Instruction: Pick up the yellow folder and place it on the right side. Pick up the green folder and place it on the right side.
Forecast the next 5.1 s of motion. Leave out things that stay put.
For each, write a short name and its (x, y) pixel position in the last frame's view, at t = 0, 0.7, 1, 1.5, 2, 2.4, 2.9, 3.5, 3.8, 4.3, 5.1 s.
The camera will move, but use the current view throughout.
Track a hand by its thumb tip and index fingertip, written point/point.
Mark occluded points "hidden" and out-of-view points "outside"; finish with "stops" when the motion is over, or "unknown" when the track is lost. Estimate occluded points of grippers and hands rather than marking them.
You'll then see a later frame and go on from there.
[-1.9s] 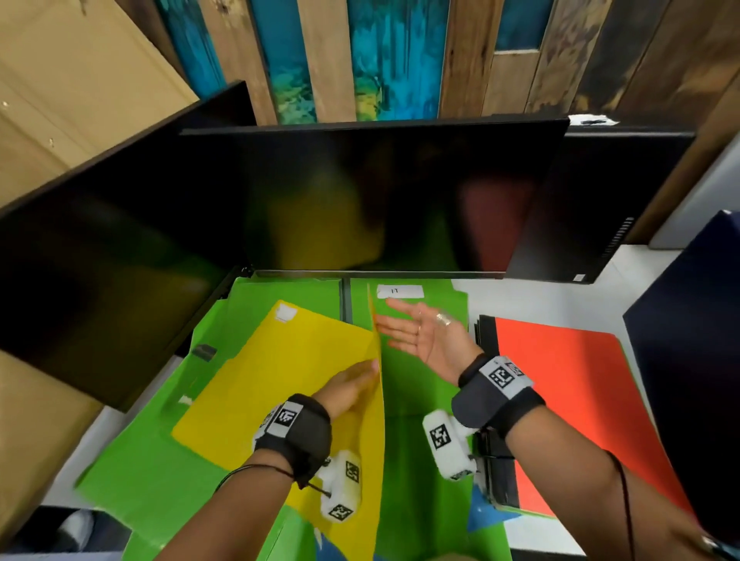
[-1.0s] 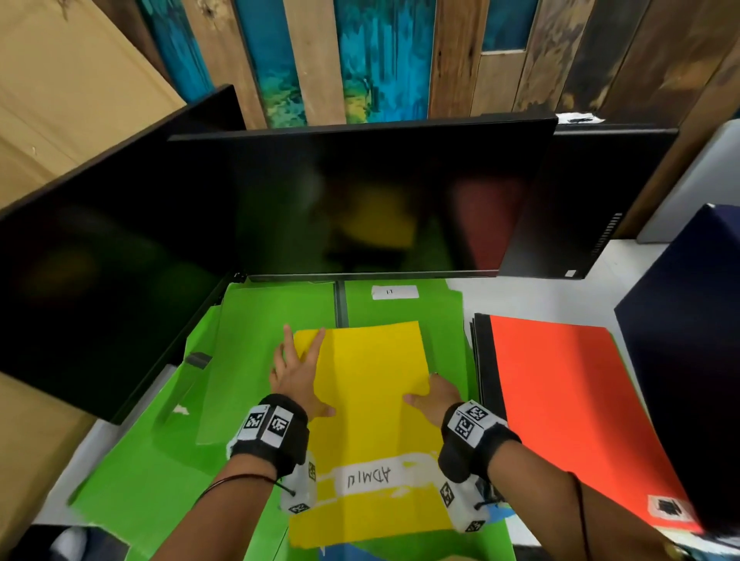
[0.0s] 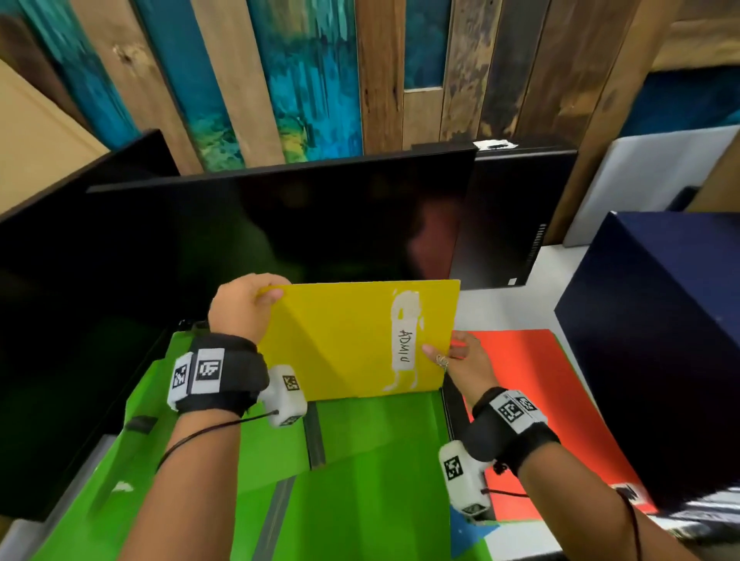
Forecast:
yellow folder labelled ADMIN: (353, 339) (480, 348) (513, 402) (525, 419) (528, 425) stops
green folder labelled IT: (376, 422) (376, 422) (376, 422) (376, 422) (376, 422) (376, 422) (376, 422) (357, 428) (348, 441) (345, 433) (372, 356)
left hand: (278, 285)/(286, 280) (400, 382)/(396, 374) (463, 449)/(460, 441) (462, 400)/(444, 417) (449, 411)/(444, 399) (450, 411)/(439, 377) (365, 394)/(333, 352) (323, 445)/(260, 422) (320, 449)/(253, 406) (307, 394)/(238, 376) (375, 339)/(340, 347)
right hand: (422, 348)/(440, 339) (519, 366)/(557, 359) (518, 390)/(566, 369) (486, 364)/(493, 326) (428, 352)/(456, 322) (435, 351)/(446, 333) (403, 360)/(405, 332) (361, 387)/(407, 353) (380, 364)/(421, 354) (423, 330)/(425, 355) (443, 291)/(442, 292)

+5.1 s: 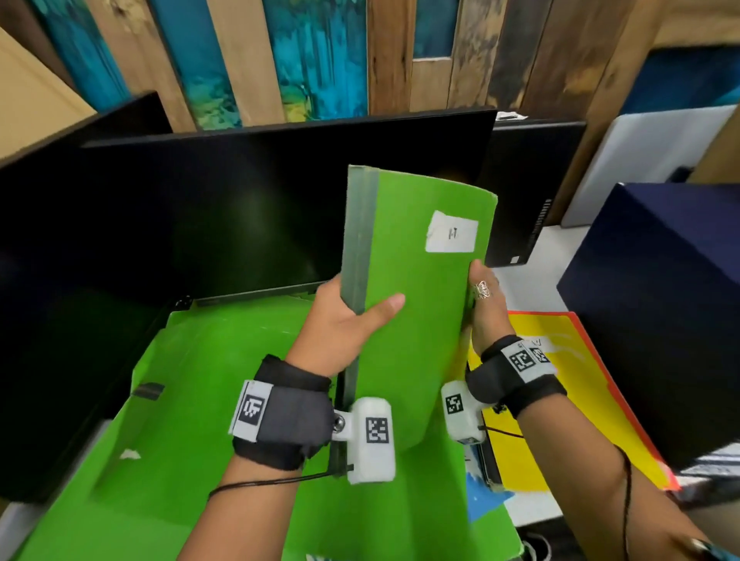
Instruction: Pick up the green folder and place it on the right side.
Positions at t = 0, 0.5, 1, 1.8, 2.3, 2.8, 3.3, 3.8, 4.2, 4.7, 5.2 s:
green folder labelled IT: (410, 307) (520, 377) (555, 393) (557, 400) (557, 400) (557, 400) hidden hidden hidden hidden hidden
plain green folder with grey spine: (384, 418) (384, 418) (397, 432) (371, 406) (352, 376) (461, 359) (532, 402) (548, 399) stops
green folder with black scribble: hidden hidden hidden (239, 356) (239, 356) (239, 356) (239, 356) (239, 356) (255, 356) (258, 355) (277, 354)
left hand: (405, 296)/(373, 301) (467, 373)/(439, 340) (376, 382)/(352, 331) (335, 333)/(314, 300) (350, 259)/(331, 197) (402, 354)/(390, 328) (441, 392)/(419, 357) (360, 422)/(332, 364) (305, 426)/(307, 418) (307, 417)/(288, 372) (301, 405)/(261, 366)
right hand: (463, 255)/(456, 261) (549, 330)/(598, 312) (458, 385)/(484, 339) (396, 343)/(429, 324) (409, 306)/(426, 290) (512, 322)/(551, 283) (563, 364)/(581, 338) (450, 340)/(454, 317) (426, 386)/(437, 353) (342, 408)/(362, 399) (348, 385)/(346, 394)

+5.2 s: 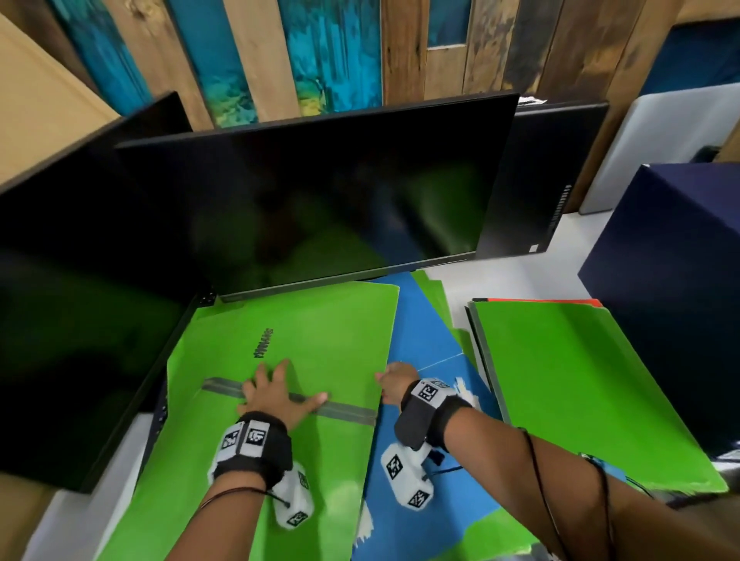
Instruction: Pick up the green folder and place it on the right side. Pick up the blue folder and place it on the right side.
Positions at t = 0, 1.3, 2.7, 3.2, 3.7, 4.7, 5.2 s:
green folder with black scribble: (301, 347) (376, 343) (571, 390) (587, 396) (601, 392) stops
blue folder labelled ADMIN: (422, 451) (422, 451) (422, 451) (422, 451) (388, 407) (374, 418) (394, 419)
left hand: (328, 396)/(287, 359) (400, 308)/(389, 251) (513, 380)/(481, 339) (434, 397)/(428, 341) (359, 417)/(337, 358) (388, 399)/(358, 317) (414, 390)/(389, 306)
right hand: (373, 376)/(371, 385) (379, 356)/(377, 342) (572, 350)/(623, 334) (521, 344)/(542, 314) (414, 367)/(446, 347) (408, 324)/(416, 318) (415, 318)/(422, 310)

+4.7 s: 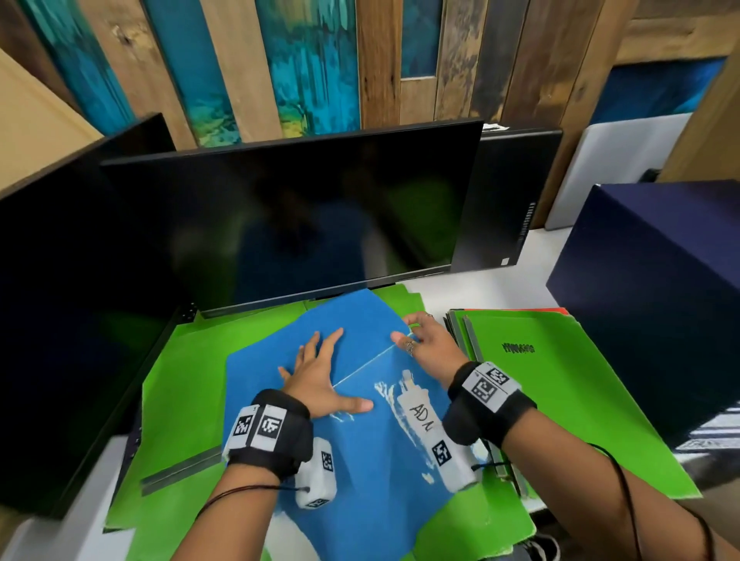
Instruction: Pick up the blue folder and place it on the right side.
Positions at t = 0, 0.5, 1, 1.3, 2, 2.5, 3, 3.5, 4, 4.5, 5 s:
blue folder labelled ADMIN: (358, 422) (377, 416) (442, 322) (498, 354) (557, 379) (560, 374) (550, 265) (555, 262) (545, 262) (580, 237) (564, 282)
stack of coloured folders: (561, 399) (561, 399) (561, 399) (561, 399) (561, 399) (553, 368) (550, 251) (557, 240) (543, 244) (584, 223) (566, 271)
left hand: (371, 407)/(340, 328) (397, 395)/(371, 316) (406, 279)/(397, 257) (450, 311)/(431, 307) (484, 339)/(463, 360) (508, 344)/(487, 346) (472, 290)/(462, 262) (433, 212)/(424, 215) (446, 213)/(417, 203) (483, 248)/(449, 231) (476, 306)/(464, 259)
right hand: (389, 334)/(397, 327) (396, 326)/(402, 318) (468, 275)/(510, 259) (510, 329)/(537, 328) (543, 361)/(577, 367) (555, 356)/(589, 370) (564, 288)/(556, 288) (628, 218)/(579, 234) (595, 220)/(589, 212) (674, 203)/(629, 219) (589, 285)/(634, 267)

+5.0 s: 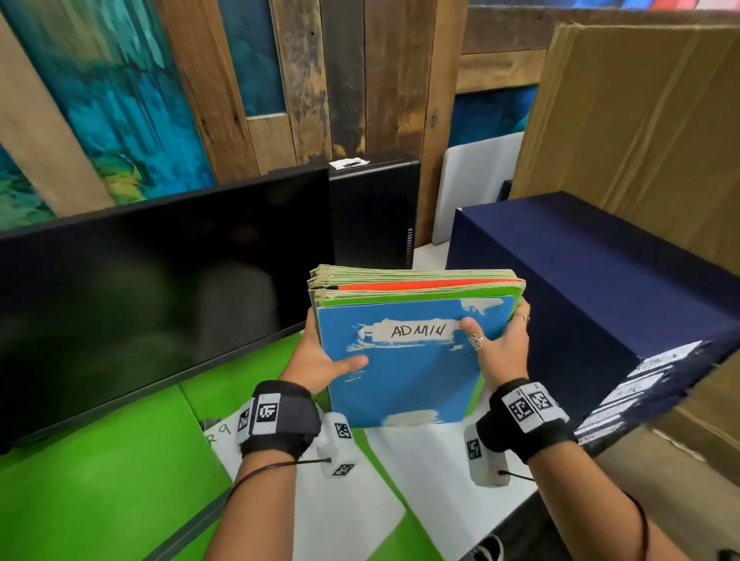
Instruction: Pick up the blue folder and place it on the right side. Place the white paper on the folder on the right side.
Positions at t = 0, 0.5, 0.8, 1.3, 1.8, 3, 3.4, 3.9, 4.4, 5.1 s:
blue folder labelled ADMIN: (410, 361) (410, 344) (439, 409) (423, 442) (443, 442) (443, 442) (443, 442) hidden hidden hidden
stack of coloured folders: (413, 345) (410, 339) (439, 410) (422, 444) (431, 446) stops
plain green folder with grey spine: (116, 486) (116, 486) (116, 486) (116, 486) outside (147, 410) (335, 428) (431, 436) (449, 422) (449, 422)
white paper folder marked HR9: (324, 492) (324, 492) (324, 492) (324, 492) (324, 492) (324, 492) (324, 492) (324, 492) (220, 536) outside
left hand: (360, 360)/(340, 311) (365, 350)/(341, 340) (388, 407)/(366, 398) (372, 405)/(356, 407) (212, 558)/(177, 477) (158, 363)/(107, 372) (287, 389)/(260, 353) (381, 417)/(356, 400) (214, 466)/(180, 438) (201, 525)/(153, 470)
right hand: (460, 320)/(495, 294) (450, 288)/(479, 268) (450, 337)/(484, 330) (411, 367)/(428, 349) (222, 518)/(251, 528) (301, 325)/(337, 299) (392, 355)/(417, 342) (434, 396)/(488, 372) (317, 422)/(321, 411) (298, 452)/(322, 427)

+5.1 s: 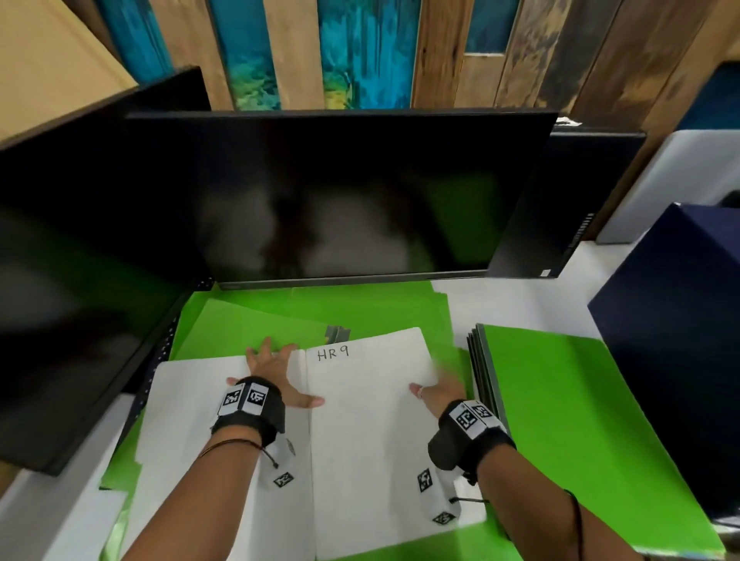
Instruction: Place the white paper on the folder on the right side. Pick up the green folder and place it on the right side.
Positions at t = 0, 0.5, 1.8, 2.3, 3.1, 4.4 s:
white paper folder marked HR9: (341, 445) (364, 392) (502, 339) (563, 435) (590, 428) (590, 428)
plain green folder with grey spine: (249, 330) (249, 330) (249, 330) (249, 330) (215, 419) (430, 346)
left hand: (325, 402)/(296, 345) (347, 315)/(315, 298) (461, 315)/(453, 238) (519, 416)/(489, 367) (336, 394)/(323, 330) (403, 250)/(369, 266)
right hand: (409, 384)/(432, 374) (452, 335)/(451, 310) (566, 300)/(599, 282) (547, 402)/(611, 377) (407, 400)/(412, 335) (488, 289)/(491, 285)

